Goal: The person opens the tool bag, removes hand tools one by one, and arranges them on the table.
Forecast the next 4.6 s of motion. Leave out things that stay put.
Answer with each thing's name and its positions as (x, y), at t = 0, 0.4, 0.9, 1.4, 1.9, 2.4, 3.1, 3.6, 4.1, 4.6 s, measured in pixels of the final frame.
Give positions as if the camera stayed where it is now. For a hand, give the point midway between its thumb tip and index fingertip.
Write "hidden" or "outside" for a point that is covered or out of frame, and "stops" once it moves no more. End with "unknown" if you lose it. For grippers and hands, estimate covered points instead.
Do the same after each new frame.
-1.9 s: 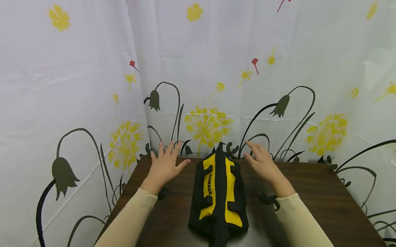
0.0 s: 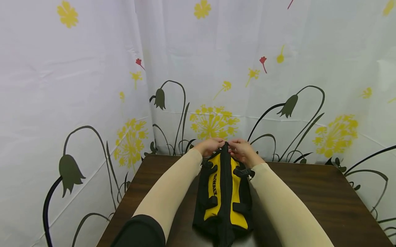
right hand: (221, 142) (220, 142) (221, 143) (220, 147) (219, 152) (219, 162) (221, 182) (222, 208) (222, 227) (231, 206)

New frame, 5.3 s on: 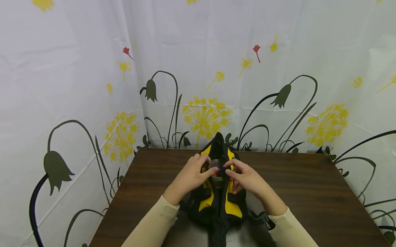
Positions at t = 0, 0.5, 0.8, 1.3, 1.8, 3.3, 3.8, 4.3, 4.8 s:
left hand: (206, 167) (192, 163) (188, 161) (188, 161) (181, 159) (198, 160) (197, 160) unknown
right hand: (216, 169) (231, 173) (239, 172) (236, 169) (243, 164) (202, 153) (206, 165) (209, 169) (209, 168)

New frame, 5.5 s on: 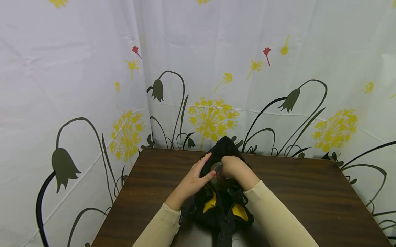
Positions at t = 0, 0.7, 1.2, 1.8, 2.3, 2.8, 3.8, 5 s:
blue glue stick with white end: hidden (232, 149) (260, 147) (265, 165) (264, 172) (265, 171) (260, 170) (260, 170)
right hand: (214, 171) (222, 148) (251, 142) (256, 162) (253, 168) (252, 169) (256, 166) (239, 151)

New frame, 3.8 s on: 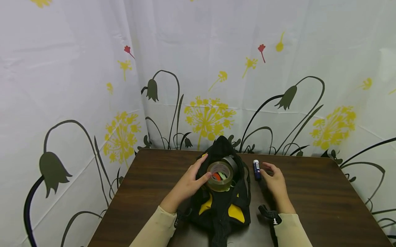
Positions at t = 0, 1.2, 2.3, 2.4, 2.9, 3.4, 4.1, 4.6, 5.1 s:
right hand: (253, 165) (234, 151) (205, 155) (206, 157) (210, 162) (212, 168) (205, 165) (207, 164) (208, 172)

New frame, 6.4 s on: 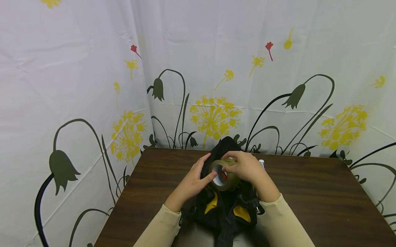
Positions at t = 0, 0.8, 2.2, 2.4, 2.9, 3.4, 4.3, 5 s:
roll of clear packing tape: (223, 175) (257, 154) (283, 165) stops
right hand: (214, 163) (259, 147) (280, 163) (278, 165) (278, 166) (278, 165) (282, 154) (245, 155)

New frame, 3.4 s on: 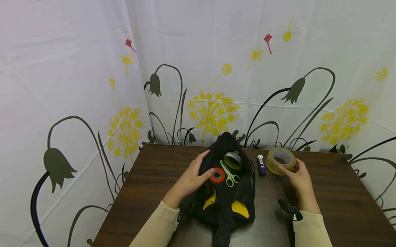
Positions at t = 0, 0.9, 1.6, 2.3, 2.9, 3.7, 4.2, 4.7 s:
roll of gray duct tape: (233, 161) (233, 161) (233, 161) (233, 161) hidden hidden (218, 170) (217, 171)
right hand: (277, 161) (280, 149) (243, 151) (210, 158) (212, 152) (215, 165) (216, 170) (210, 170)

